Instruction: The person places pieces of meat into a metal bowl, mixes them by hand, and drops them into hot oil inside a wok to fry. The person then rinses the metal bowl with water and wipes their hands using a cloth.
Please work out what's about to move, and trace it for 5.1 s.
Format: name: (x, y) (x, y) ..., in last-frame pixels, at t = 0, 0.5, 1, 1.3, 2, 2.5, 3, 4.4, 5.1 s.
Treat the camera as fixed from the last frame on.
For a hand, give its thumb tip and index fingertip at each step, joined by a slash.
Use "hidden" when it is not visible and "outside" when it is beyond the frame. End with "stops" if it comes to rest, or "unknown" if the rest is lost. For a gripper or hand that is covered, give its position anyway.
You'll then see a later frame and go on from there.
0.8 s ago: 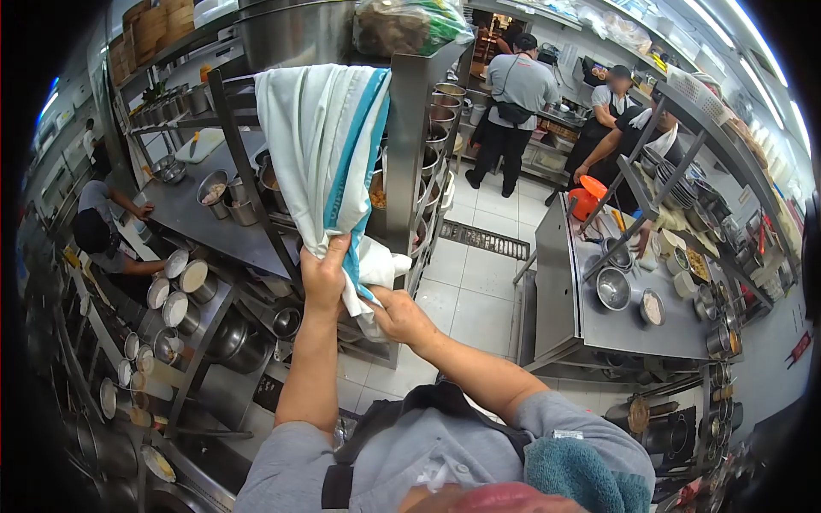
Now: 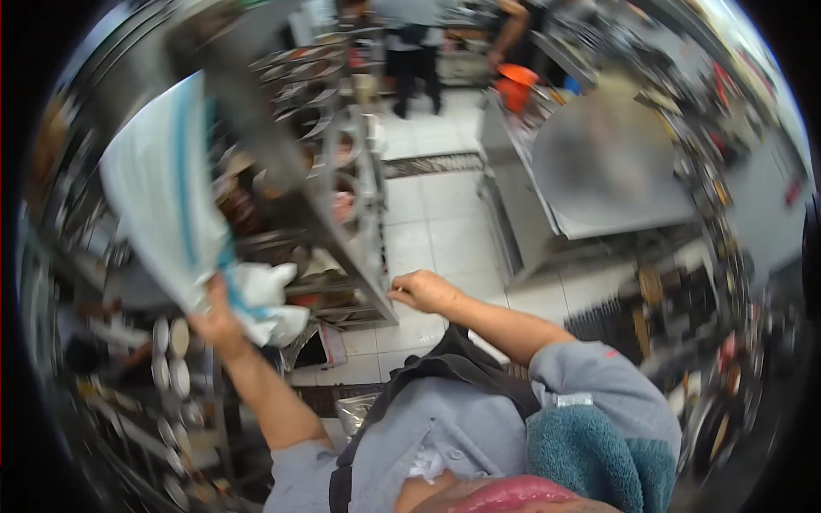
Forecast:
white cloth with teal stripe: (180, 212) (406, 249) hidden hidden hidden hidden hidden hidden hidden
left hand: (214, 281)/(203, 267) (288, 225)/(269, 212) (660, 180)/(659, 166) (708, 246)/(709, 241) (672, 378)/(667, 378) (658, 382)/(653, 387) (664, 382)/(661, 386) (658, 388)/(654, 384) (665, 385)/(664, 385)
right hand: (394, 296)/(400, 291) (584, 382)/(581, 383) (654, 343)/(650, 344) (648, 401)/(643, 406) (666, 408)/(660, 410) (643, 410)/(636, 409) (643, 411)/(637, 412) (656, 406)/(651, 409) (659, 401)/(653, 404)

